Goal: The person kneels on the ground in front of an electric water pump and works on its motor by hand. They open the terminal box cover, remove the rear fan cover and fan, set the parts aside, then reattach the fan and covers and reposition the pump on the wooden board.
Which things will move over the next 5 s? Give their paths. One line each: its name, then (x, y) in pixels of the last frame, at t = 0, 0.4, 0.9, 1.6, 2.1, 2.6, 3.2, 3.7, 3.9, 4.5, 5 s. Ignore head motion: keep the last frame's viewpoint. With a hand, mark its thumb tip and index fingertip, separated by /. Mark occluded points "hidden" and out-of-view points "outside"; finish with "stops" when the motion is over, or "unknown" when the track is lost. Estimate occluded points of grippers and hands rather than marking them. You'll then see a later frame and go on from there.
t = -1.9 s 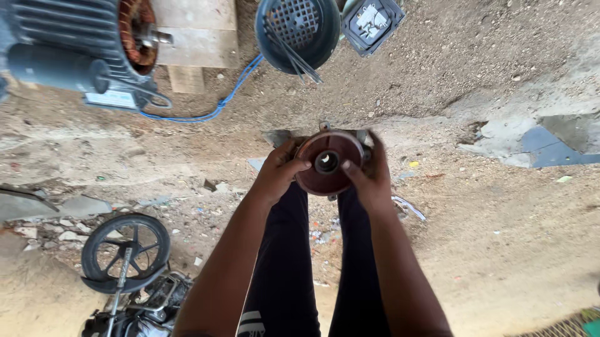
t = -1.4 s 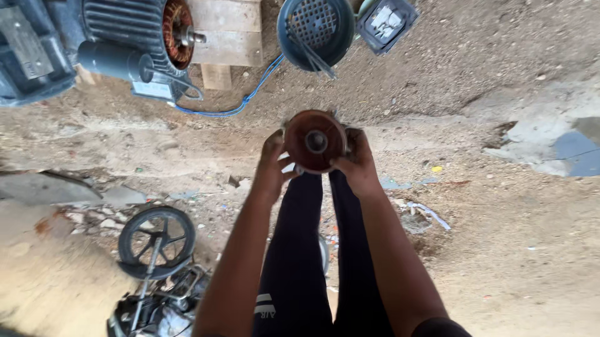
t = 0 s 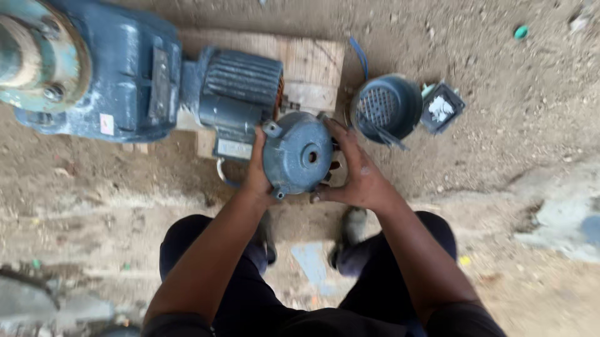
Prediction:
round blue motor end cover with rusty inside: (298, 154) (334, 116) (360, 103) (353, 106) (325, 117) (310, 128) (315, 137) (322, 124) (326, 138) (335, 155) (332, 128)
left hand: (255, 127)/(304, 125) (311, 127)/(309, 97) (238, 103)/(214, 81) (274, 131)/(262, 117) (323, 159)/(313, 146) (280, 147)/(283, 142) (296, 139)/(301, 129) (309, 171)/(307, 164) (299, 173)/(304, 169) (298, 161)/(303, 150) (317, 174)/(318, 163)
right hand: (317, 201)/(330, 121) (359, 134)/(331, 75) (426, 102)/(367, 61) (382, 108)/(364, 80) (345, 108)/(341, 93) (330, 140)/(336, 100) (337, 129)/(325, 121) (318, 176)/(347, 94) (313, 180)/(357, 101) (340, 192)/(377, 126) (324, 171)/(349, 92)

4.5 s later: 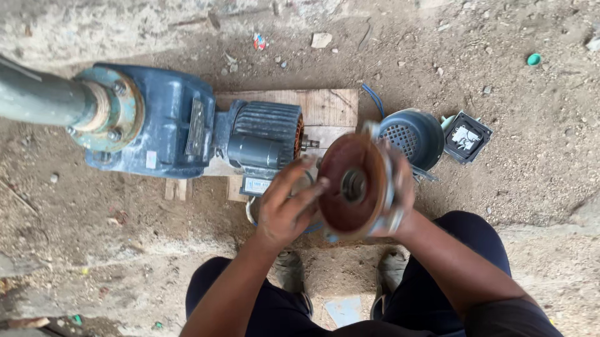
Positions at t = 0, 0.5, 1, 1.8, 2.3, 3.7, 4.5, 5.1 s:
round blue motor end cover with rusty inside: (356, 184) (353, 163) (366, 148) (330, 146) (319, 148) (311, 150) (305, 145) (311, 144)
left hand: (321, 194)/(323, 181) (341, 208)/(341, 197) (231, 169)/(214, 162) (202, 168)/(160, 149) (188, 170)/(147, 161) (199, 185)/(147, 189) (191, 161)/(146, 147) (204, 166)/(155, 145)
right hand: (365, 222)/(394, 153) (350, 207)/(367, 131) (371, 181)/(381, 119) (325, 180)/(340, 120) (313, 184)/(329, 118) (303, 190)/(317, 121) (299, 182)/(314, 115) (306, 178)/(316, 116)

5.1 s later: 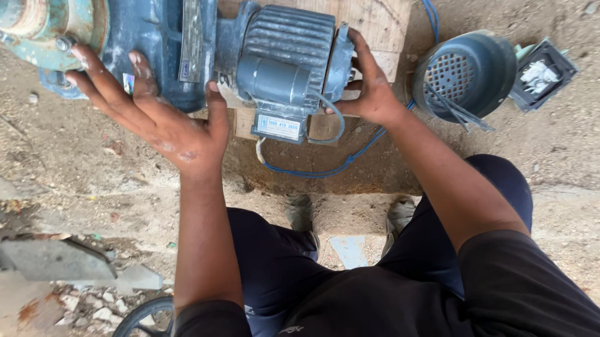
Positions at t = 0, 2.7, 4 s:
round blue motor end cover with rusty inside: (338, 67) (359, 59) (340, 63)
right hand: (328, 111)/(351, 28) (350, 98)/(386, 18) (438, 72)/(441, 54)

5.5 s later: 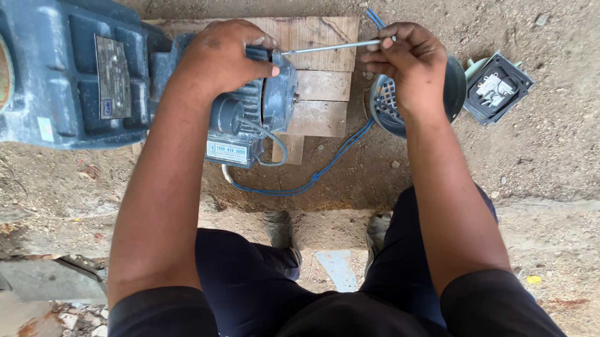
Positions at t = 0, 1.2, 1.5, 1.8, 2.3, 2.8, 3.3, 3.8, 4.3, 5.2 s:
long steel through bolt: (337, 47) (319, 71) (324, 71) (331, 73) (304, 95) (307, 115) (322, 137) (327, 131) (330, 115) (314, 109)
left hand: (274, 74)/(267, 45) (49, 127)/(26, 105) (80, 73)/(46, 44) (104, 59)/(69, 34) (108, 79)/(77, 45) (87, 114)/(51, 83) (83, 126)/(45, 85) (86, 107)/(50, 74) (92, 92)/(66, 54) (94, 81)/(80, 47)
right hand: (387, 38)/(385, 35) (349, 78)/(345, 72) (350, 78)/(348, 72) (356, 78)/(350, 74) (345, 104)/(342, 96) (353, 113)/(347, 104) (371, 134)/(363, 127) (373, 134)/(366, 125) (378, 115)/(369, 110) (362, 114)/(355, 111)

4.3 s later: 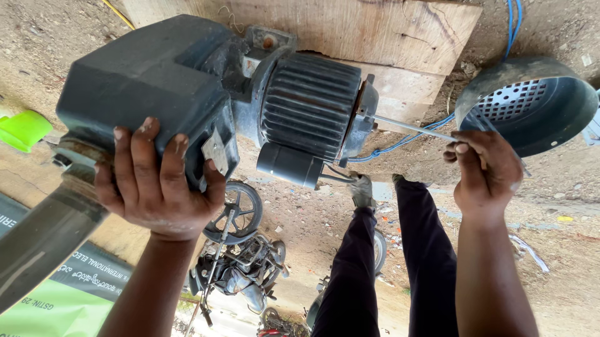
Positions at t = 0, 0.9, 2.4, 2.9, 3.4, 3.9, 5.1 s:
long steel through bolt: (411, 127) (394, 115) (337, 80) (335, 77) (336, 78) (335, 78) (338, 50)
left hand: (202, 158)/(176, 132) (204, 154)/(183, 121) (203, 156)/(189, 116) (204, 156)/(190, 117) (206, 155)/(189, 118) (206, 153)/(187, 117) (222, 131)/(183, 102)
right hand: (464, 141)/(456, 137) (447, 135)/(440, 130) (393, 99)/(396, 93) (392, 100)/(395, 93) (394, 98)/(397, 91) (393, 98)/(395, 91) (390, 70)/(392, 68)

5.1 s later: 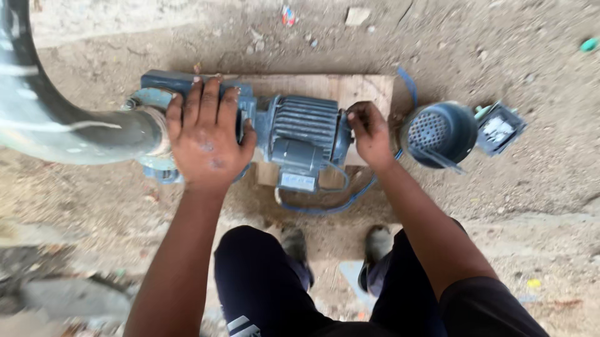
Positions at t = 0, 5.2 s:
right hand: (352, 116)/(353, 115) (438, 153)/(438, 152)

